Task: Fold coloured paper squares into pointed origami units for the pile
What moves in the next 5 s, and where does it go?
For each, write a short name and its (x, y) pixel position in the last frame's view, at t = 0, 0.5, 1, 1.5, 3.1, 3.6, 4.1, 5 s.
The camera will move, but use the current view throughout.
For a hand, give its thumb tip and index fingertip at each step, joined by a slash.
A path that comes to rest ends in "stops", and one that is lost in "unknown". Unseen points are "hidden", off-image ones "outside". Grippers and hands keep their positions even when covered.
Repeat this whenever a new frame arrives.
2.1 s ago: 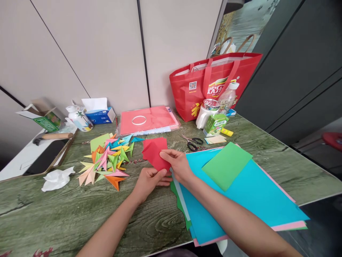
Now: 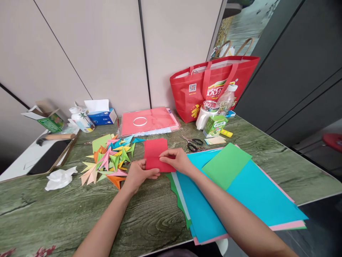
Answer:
red paper square: (159, 164) (156, 156) (155, 158) (152, 157) (168, 140) (167, 139) (164, 139) (151, 149)
left hand: (160, 169)/(158, 164) (156, 164)/(154, 159) (157, 163)/(152, 159) (154, 162)/(148, 156) unknown
right hand: (161, 159)/(159, 159) (158, 165)/(161, 141) (162, 163)/(160, 146) (161, 161)/(162, 141) (177, 138)/(170, 138) (174, 139)/(167, 138) (171, 142)/(165, 137) (158, 162)/(157, 143)

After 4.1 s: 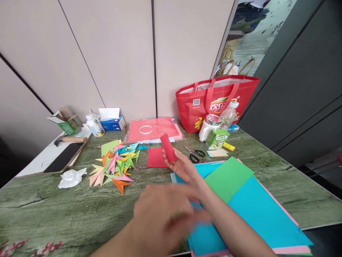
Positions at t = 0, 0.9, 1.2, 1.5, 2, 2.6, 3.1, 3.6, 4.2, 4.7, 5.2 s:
red paper square: (168, 148) (155, 157) (155, 161) (155, 158) (159, 158) (156, 161) (161, 158) (160, 157) (157, 161) stops
right hand: (175, 152)/(169, 146) (161, 170)/(161, 152) (160, 173)/(158, 156) (160, 169)/(159, 155) (158, 172)/(158, 155) (162, 163)/(160, 158) (168, 157)/(166, 156) (167, 160)/(164, 157) (160, 174)/(160, 161) (164, 164)/(164, 155) (159, 171)/(166, 155)

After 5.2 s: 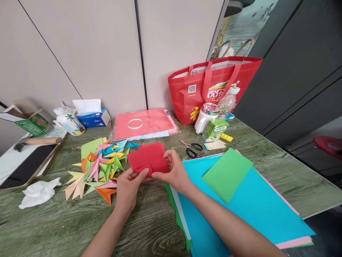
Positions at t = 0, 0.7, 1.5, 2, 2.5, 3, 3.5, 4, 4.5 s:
left hand: (148, 170)/(145, 161) (151, 172)/(149, 167) (151, 172)/(150, 169) (151, 173)/(149, 171) (152, 172)/(150, 168) (153, 174)/(151, 170) (151, 172)/(149, 175) (153, 174)/(150, 170) (152, 172)/(149, 170)
right hand: (153, 176)/(161, 154) (152, 178)/(154, 163) (150, 182)/(151, 168) (150, 182)/(150, 171) (151, 180)/(151, 173) (153, 180)/(152, 171) (153, 179)/(155, 172) (154, 179)/(153, 171) (158, 179)/(155, 172)

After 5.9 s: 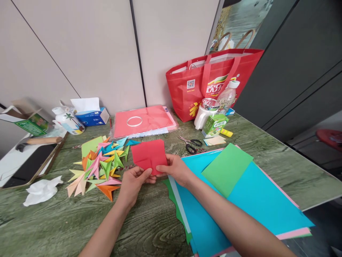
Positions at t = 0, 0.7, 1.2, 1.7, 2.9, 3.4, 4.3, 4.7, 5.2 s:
left hand: (154, 170)/(152, 175) (154, 170)/(152, 173) (149, 166)/(151, 166) (144, 163)/(144, 160) (152, 167)/(154, 161) (153, 168)/(154, 161) (154, 169)/(156, 164) (157, 174)/(158, 166) (157, 173)/(159, 170)
right hand: (155, 168)/(154, 161) (155, 165)/(153, 162) (157, 162)/(157, 154) (161, 165)/(154, 148) (155, 168)/(159, 161) (155, 168)/(157, 161) (156, 167)/(153, 163) (157, 167)/(154, 162) (155, 169)/(152, 165)

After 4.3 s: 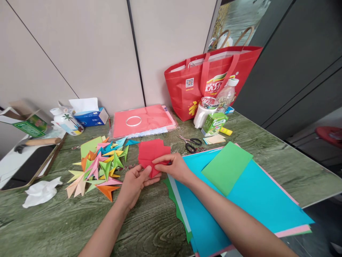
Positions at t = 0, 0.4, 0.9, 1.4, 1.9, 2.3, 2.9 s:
right hand: (155, 166)/(152, 163) (156, 166)/(154, 162) (155, 169)/(152, 165) (155, 170)/(153, 159) (155, 168)/(161, 145) (158, 168)/(160, 151) (159, 169)/(157, 154)

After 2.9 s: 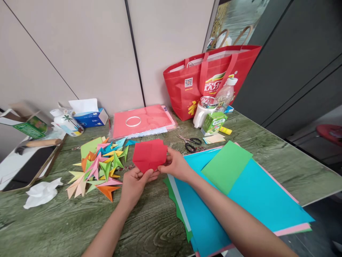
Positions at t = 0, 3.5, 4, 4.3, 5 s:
red paper square: (150, 157) (160, 150) (151, 158) (144, 162) (148, 160)
left hand: (155, 171)/(153, 167) (127, 250)/(126, 240) (148, 164)/(152, 161) (136, 162)/(127, 151) (143, 169)/(144, 152)
right hand: (159, 169)/(157, 154) (166, 151)/(166, 145) (158, 160)/(158, 153) (153, 164)/(150, 161) (154, 179)/(152, 171)

